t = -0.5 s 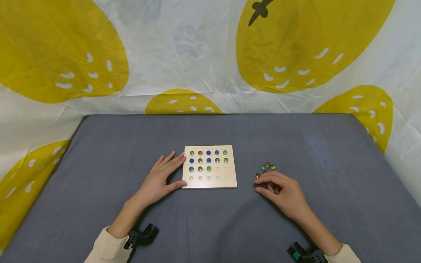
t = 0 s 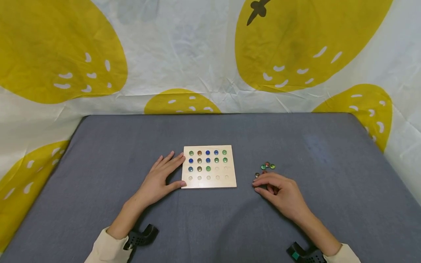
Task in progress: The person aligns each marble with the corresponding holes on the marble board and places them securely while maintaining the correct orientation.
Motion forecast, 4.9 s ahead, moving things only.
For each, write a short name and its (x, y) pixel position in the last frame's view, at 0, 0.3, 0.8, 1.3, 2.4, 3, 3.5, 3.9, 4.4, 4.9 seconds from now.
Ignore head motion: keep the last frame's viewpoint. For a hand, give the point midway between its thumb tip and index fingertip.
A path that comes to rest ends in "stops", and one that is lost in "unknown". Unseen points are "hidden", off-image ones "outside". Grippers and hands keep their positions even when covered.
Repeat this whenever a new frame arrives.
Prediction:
red glass marble: (255, 186) (254, 186) (254, 185) (254, 185) (255, 175) (243, 170) (232, 167) (226, 166) (221, 165) (218, 167)
right hand: (260, 189) (260, 188) (259, 188) (259, 187) (260, 178) (247, 171) (236, 169) (229, 167) (224, 166) (221, 168)

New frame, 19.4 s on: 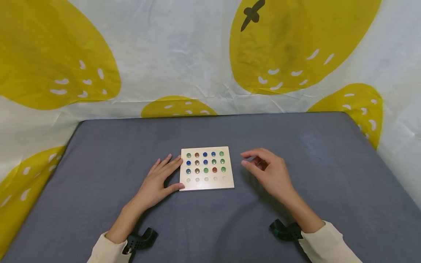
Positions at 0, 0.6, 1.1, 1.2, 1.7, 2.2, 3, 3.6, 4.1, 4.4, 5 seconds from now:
amber glass marble: hidden (256, 174) (255, 175) (255, 175) (254, 175) (254, 175) (254, 175) (254, 174) (253, 172) (245, 172) (218, 181)
right hand: (248, 160) (261, 173) (260, 176) (261, 177) (260, 177) (260, 178) (259, 176) (260, 176) (257, 174) (249, 174) (220, 183)

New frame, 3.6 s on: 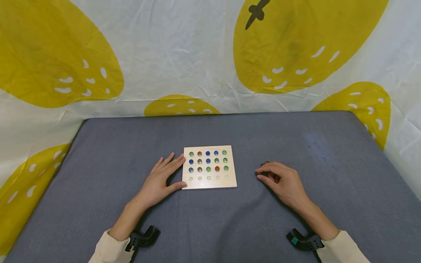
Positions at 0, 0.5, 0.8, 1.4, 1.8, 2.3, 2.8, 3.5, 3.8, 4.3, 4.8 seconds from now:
amber glass marble: (257, 174) (256, 172) (248, 172) (221, 180) (204, 185) (195, 182) stops
right hand: (263, 176) (260, 174) (252, 174) (223, 183) (206, 188) (196, 184) (193, 185) stops

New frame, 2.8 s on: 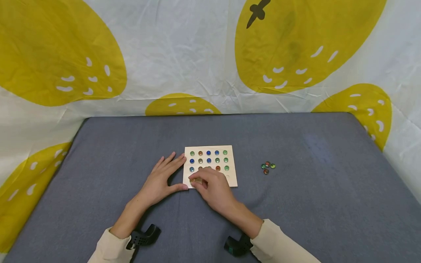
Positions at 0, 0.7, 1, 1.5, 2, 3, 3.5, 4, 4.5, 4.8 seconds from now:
right hand: (194, 182) (193, 180) (193, 180) (193, 180) (193, 179) (200, 171) (229, 162) (263, 156) (272, 164) (270, 166)

